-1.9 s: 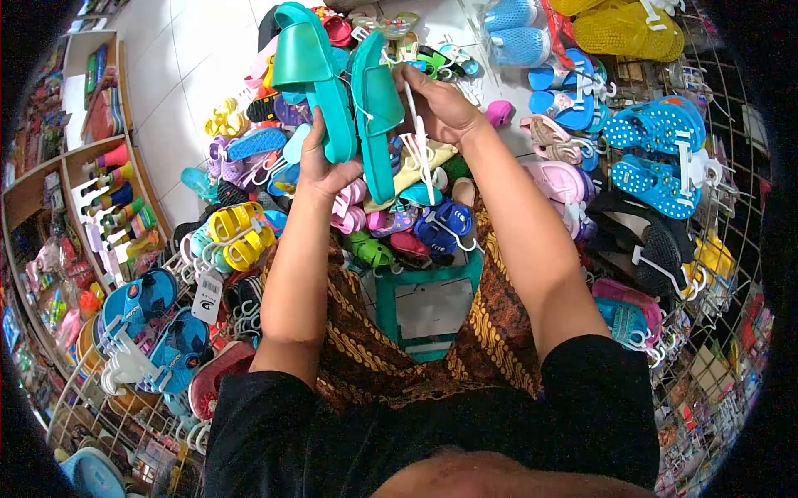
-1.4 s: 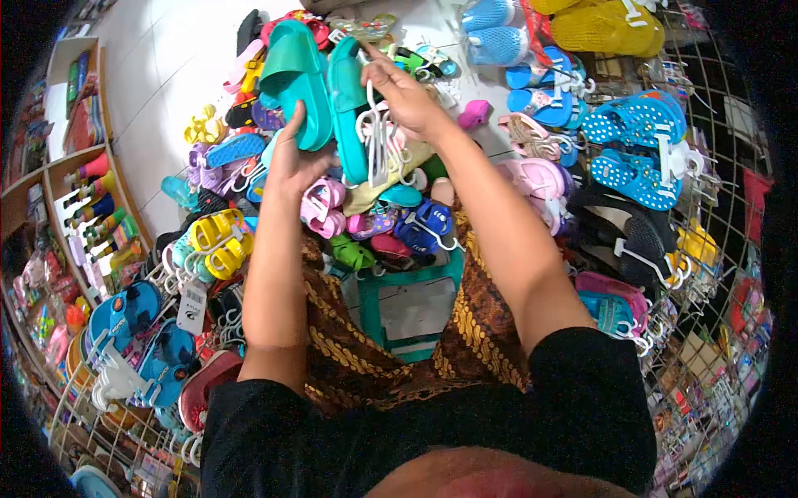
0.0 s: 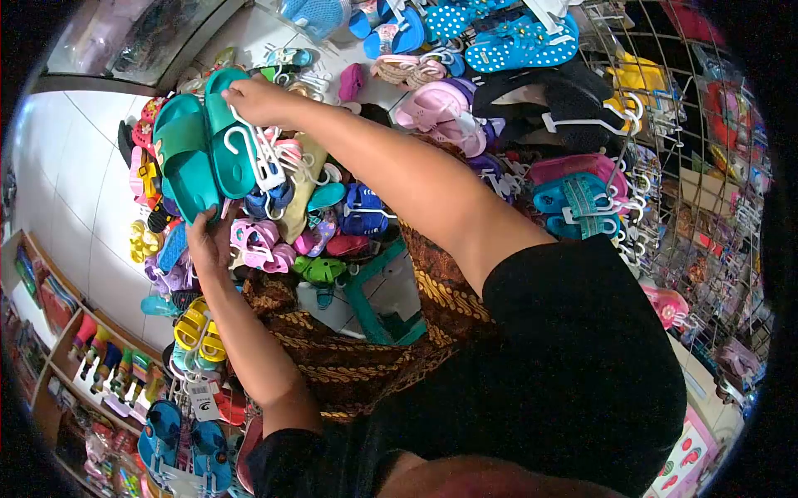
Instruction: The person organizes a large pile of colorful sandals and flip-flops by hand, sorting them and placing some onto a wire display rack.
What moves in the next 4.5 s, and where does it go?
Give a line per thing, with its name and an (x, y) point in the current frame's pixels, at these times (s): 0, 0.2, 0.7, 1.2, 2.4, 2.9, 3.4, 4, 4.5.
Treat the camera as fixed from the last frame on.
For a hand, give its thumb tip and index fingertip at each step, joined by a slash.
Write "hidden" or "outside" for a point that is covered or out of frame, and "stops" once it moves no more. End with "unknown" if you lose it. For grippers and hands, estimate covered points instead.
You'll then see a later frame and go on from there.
teal slide sandal: (186, 156) (190, 156) (166, 167) (206, 176) (178, 175) (182, 194) (176, 193) (194, 189) (188, 178)
teal slide sandal: (229, 134) (231, 132) (207, 149) (228, 170) (221, 152) (214, 172) (209, 168) (237, 177) (244, 168)
white plastic sandal hanger: (258, 152) (258, 152) (235, 178) (261, 182) (268, 154) (244, 183) (218, 159) (197, 153) (217, 199)
left hand: (209, 210)/(207, 193) (219, 205)/(211, 187) (202, 195)/(188, 189) (196, 197)/(211, 194) (177, 206)/(198, 178) (188, 202)/(198, 196) (182, 207)/(193, 200) (186, 196)/(204, 183) (184, 196)/(205, 184)
right hand: (222, 93)/(235, 103) (225, 93)/(237, 105) (211, 111)/(218, 126) (215, 139)/(231, 147) (231, 102)/(232, 116) (207, 129)/(214, 146) (211, 110)/(215, 111) (219, 119)/(226, 105) (224, 150)/(222, 141)

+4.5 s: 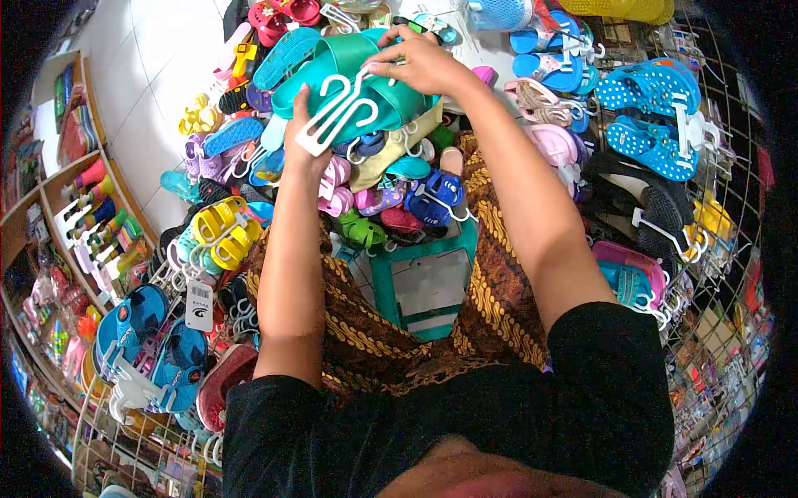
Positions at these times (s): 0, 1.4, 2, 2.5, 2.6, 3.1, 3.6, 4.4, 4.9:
teal slide sandal: (314, 75) (308, 89) (305, 55) (331, 51) (336, 50) (334, 56) (350, 52) (416, 9) (465, 58)
teal slide sandal: (380, 100) (360, 98) (366, 77) (383, 117) (383, 117) (381, 108) (405, 83) (424, 25) (488, 103)
white plastic sandal hanger: (337, 112) (335, 98) (362, 38) (357, 89) (359, 85) (359, 86) (401, 47) (450, 8) (487, 74)
left hand: (302, 89)/(326, 91) (307, 99)/(327, 93) (299, 84)/(322, 79) (331, 92)/(345, 89) (336, 91)/(348, 88) (343, 98)/(341, 88) (349, 97)/(347, 81) (318, 98)/(329, 94) (322, 98)/(335, 93)
right hand: (376, 71)/(373, 62) (372, 63)/(374, 52) (409, 4)/(406, 13) (376, 35)/(384, 40) (380, 31)/(386, 37) (373, 35)/(386, 40) (436, 9)/(439, 22) (438, 8)/(452, 9) (505, 64)/(506, 76)

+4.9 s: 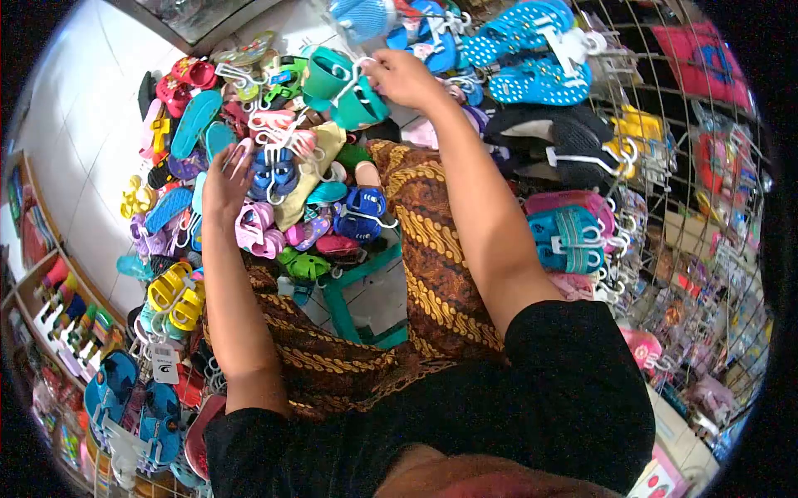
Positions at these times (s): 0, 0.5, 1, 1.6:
teal slide sandal: (327, 75) (407, 86) stops
teal slide sandal: (359, 106) (418, 116) stops
white plastic sandal hanger: (350, 81) (423, 99) stops
right hand: (362, 65)/(370, 76) (445, 84)/(441, 88) (456, 90)/(467, 92) (438, 134)/(441, 117)

